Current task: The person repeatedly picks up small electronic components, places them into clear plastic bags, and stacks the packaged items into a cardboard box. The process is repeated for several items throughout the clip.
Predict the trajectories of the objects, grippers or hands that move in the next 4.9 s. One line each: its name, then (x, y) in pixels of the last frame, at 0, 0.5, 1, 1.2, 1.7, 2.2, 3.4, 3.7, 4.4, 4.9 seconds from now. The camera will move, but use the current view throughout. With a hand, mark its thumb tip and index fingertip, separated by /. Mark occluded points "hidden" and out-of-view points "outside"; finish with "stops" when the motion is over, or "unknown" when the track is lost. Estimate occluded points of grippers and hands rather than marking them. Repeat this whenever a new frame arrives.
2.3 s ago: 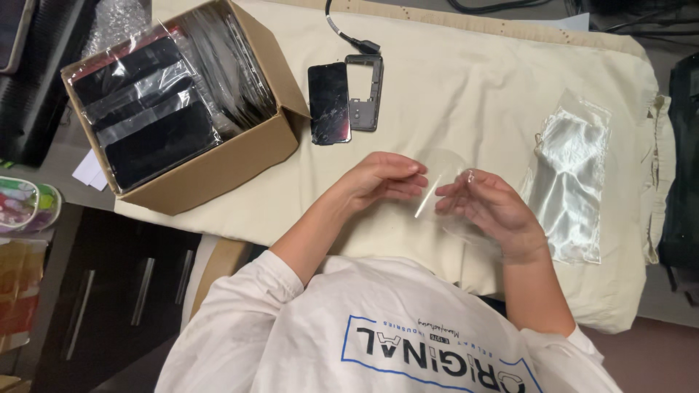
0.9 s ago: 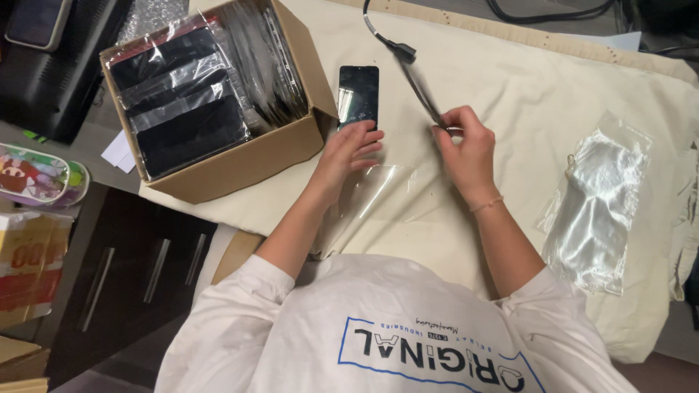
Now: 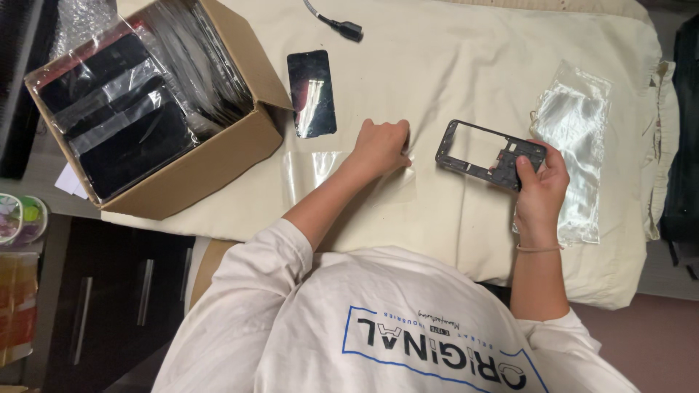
dark grey phone midframe: (490, 156) (491, 154) (494, 154) (487, 159) (487, 160) (499, 157) (480, 154) (459, 151) (426, 159) (415, 160)
clear plastic bag: (349, 183) (362, 184) (371, 183) (371, 182) (368, 179) (372, 179) (429, 147) (418, 137) (411, 145) (424, 153)
left hand: (407, 164)/(402, 142) (421, 161)/(427, 158) (426, 163)/(433, 154) (430, 148)/(434, 145) (424, 158)/(433, 146) (421, 161)/(435, 145) (365, 144)/(372, 141) (344, 103)/(427, 124) (347, 111)/(424, 129) (335, 106)/(416, 125)
right hand: (519, 156)/(532, 140) (519, 155)/(533, 139) (523, 154)/(539, 140) (513, 156)/(529, 142) (509, 158)/(527, 145) (530, 158)/(543, 151) (513, 150)/(513, 138) (496, 148)/(493, 135) (476, 169)/(476, 144) (464, 167)/(467, 143)

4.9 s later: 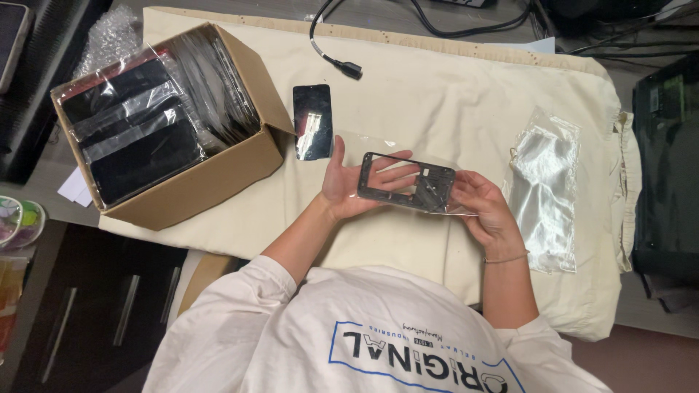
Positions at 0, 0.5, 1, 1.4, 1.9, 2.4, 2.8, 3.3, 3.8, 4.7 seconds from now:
dark grey phone midframe: (406, 182) (419, 180) (409, 181) (426, 193) (428, 178) (422, 181) (417, 183) (427, 169) (421, 168) (240, 166)
clear plastic bag: (415, 178) (421, 177) (425, 179) (440, 184) (449, 170) (427, 128) (417, 182) (428, 166) (423, 166) (242, 162)
left hand: (335, 134)/(408, 154) (365, 164)/(373, 158) (360, 170)/(372, 164) (385, 194)/(393, 164) (429, 155)/(437, 151) (461, 174)/(464, 159) (423, 147)/(431, 141) (399, 138)/(403, 127) (395, 135)/(401, 132) (207, 165)/(209, 146)
right hand: (452, 195)/(454, 173) (484, 182)/(484, 173) (506, 173)/(508, 167) (506, 156)/(504, 144) (466, 175)/(473, 145) (462, 165)/(457, 169) (440, 189)/(440, 167) (477, 162)/(477, 158) (473, 164)/(472, 161) (245, 124)/(246, 119)

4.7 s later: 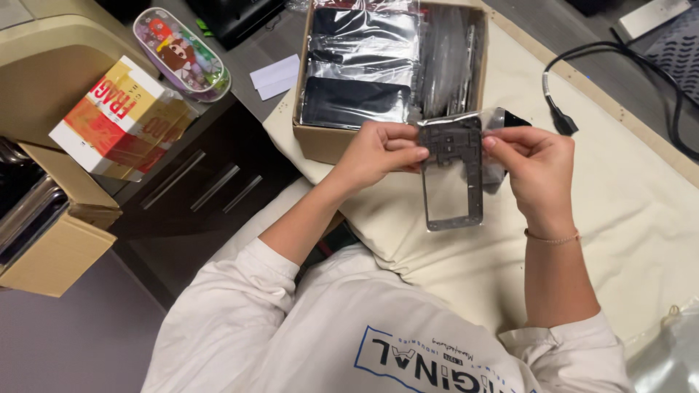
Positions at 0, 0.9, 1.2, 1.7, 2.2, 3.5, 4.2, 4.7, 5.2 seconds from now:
dark grey phone midframe: (452, 174) (369, 35) (369, 33) (367, 31) (363, 32) (369, 30) stops
clear plastic bag: (457, 171) (369, 35) (371, 32) (372, 32) (368, 34) (373, 32) stops
clear plastic bag: hidden hidden hidden hidden hidden hidden (694, 366) outside (609, 310)
left hand: (423, 153)/(423, 132) (396, 12)/(399, 7) (396, 14)/(398, 6) (411, 61)/(407, 2) (408, 54)/(407, 3) (413, 55)/(406, 25) (598, 223)/(614, 189) (695, 332)/(657, 297) (560, 247)/(554, 241)
right hand: (484, 140)/(486, 135) (389, 55)/(392, 66) (383, 61)/(407, 84) (410, 95)/(432, 118) (450, 153)/(458, 170) (557, 255)/(552, 253) (687, 375)/(685, 364) outside (692, 353)/(611, 319)

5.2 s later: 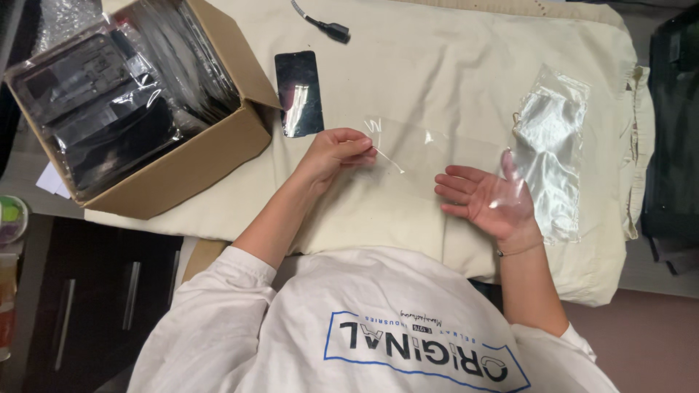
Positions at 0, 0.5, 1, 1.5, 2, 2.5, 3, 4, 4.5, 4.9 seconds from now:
cracked black phone screen: (299, 94) (299, 94) (299, 94) (299, 94) (299, 94) (307, 108) (448, 84) (476, 143) (460, 119) (443, 123)
clear plastic bag: (439, 164) (347, 155) (331, 176) (341, 157) (320, 204) (288, 184) (356, 178) (382, 177) (410, 126) (419, 123)
left hand: (370, 143)/(370, 140) (317, 142)/(300, 107) (317, 91)/(322, 84) (333, 178)/(369, 128) (355, 193)/(366, 196) (337, 250)/(354, 243) (382, 135)/(386, 137) (411, 132)/(415, 134) (411, 115)/(414, 117) (428, 157)/(434, 143)
right hand: (510, 152)/(449, 169) (367, 207)/(402, 126) (307, 187)/(290, 179) (337, 179)/(318, 180) (321, 93)/(310, 72) (295, 106)/(301, 61) (481, 65)/(496, 54) (513, 128)/(526, 123) (526, 126)/(485, 117) (480, 140)/(478, 124)

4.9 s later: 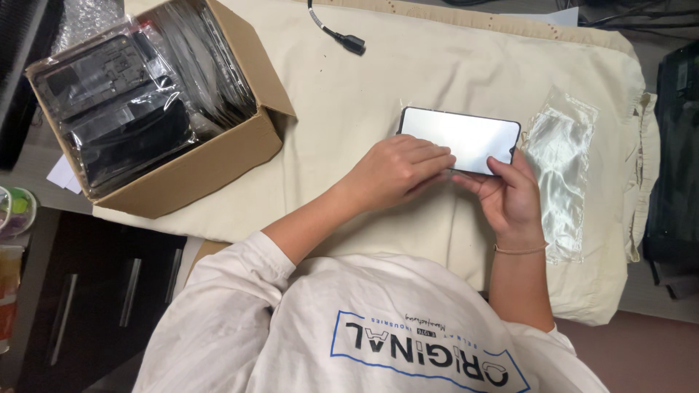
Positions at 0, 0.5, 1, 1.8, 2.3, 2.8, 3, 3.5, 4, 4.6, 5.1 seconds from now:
cracked black phone screen: (459, 141) (442, 156) (413, 167) (447, 128) (420, 140) (434, 144) (448, 142) (436, 156) (448, 147) (437, 148) (442, 150)
clear plastic bag: (435, 140) (421, 162) (407, 160) (448, 125) (453, 118) (463, 103) (489, 93) (442, 129) (448, 110) (448, 130) (446, 145)
left hand: (444, 175)/(451, 161) (428, 146)/(433, 143) (438, 145)/(441, 144) (449, 104)/(452, 96) (448, 98)/(451, 95) (448, 83)/(418, 24) (453, 151)/(455, 105) (416, 112)/(433, 101) (422, 126)/(425, 114) (427, 118)/(434, 100) (429, 137)/(435, 128)
right hand: (494, 159)/(493, 144) (487, 161)/(483, 141) (466, 162)/(441, 149) (493, 124)/(500, 117) (509, 105)/(506, 104) (466, 110)/(466, 108) (481, 113)/(484, 114) (454, 132)/(489, 97) (462, 129)/(469, 124) (478, 140)/(497, 115) (484, 144)/(494, 129)

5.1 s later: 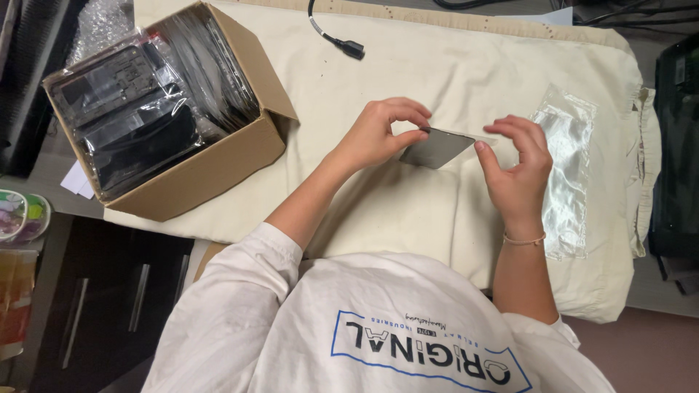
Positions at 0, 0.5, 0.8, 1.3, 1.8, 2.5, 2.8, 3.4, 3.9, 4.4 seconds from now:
cracked black phone screen: (437, 148) (441, 140) (452, 135) (450, 132) (442, 142) (302, 157) (176, 129) (114, 110) stops
clear plastic bag: (441, 144) (441, 140) (452, 136) (450, 134) (445, 134) (298, 149) (169, 122) (110, 106) stops
left hand: (424, 137)/(429, 127) (403, 157)/(409, 146) (402, 121)/(404, 110) (402, 111)/(408, 102) (396, 105)/(403, 107) (251, 171)/(284, 129) (127, 143)/(114, 129) (71, 127)/(59, 142) (61, 142)/(66, 140) (72, 158)/(79, 168)
right hand: (478, 142)/(487, 127) (461, 124)/(464, 121) (504, 131)/(511, 121) (513, 132)/(510, 128) (514, 130)/(513, 130) (348, 93)/(351, 98) (205, 63)/(205, 65) (136, 47)/(138, 62) (209, 24)/(207, 13) (241, 65)/(260, 75)

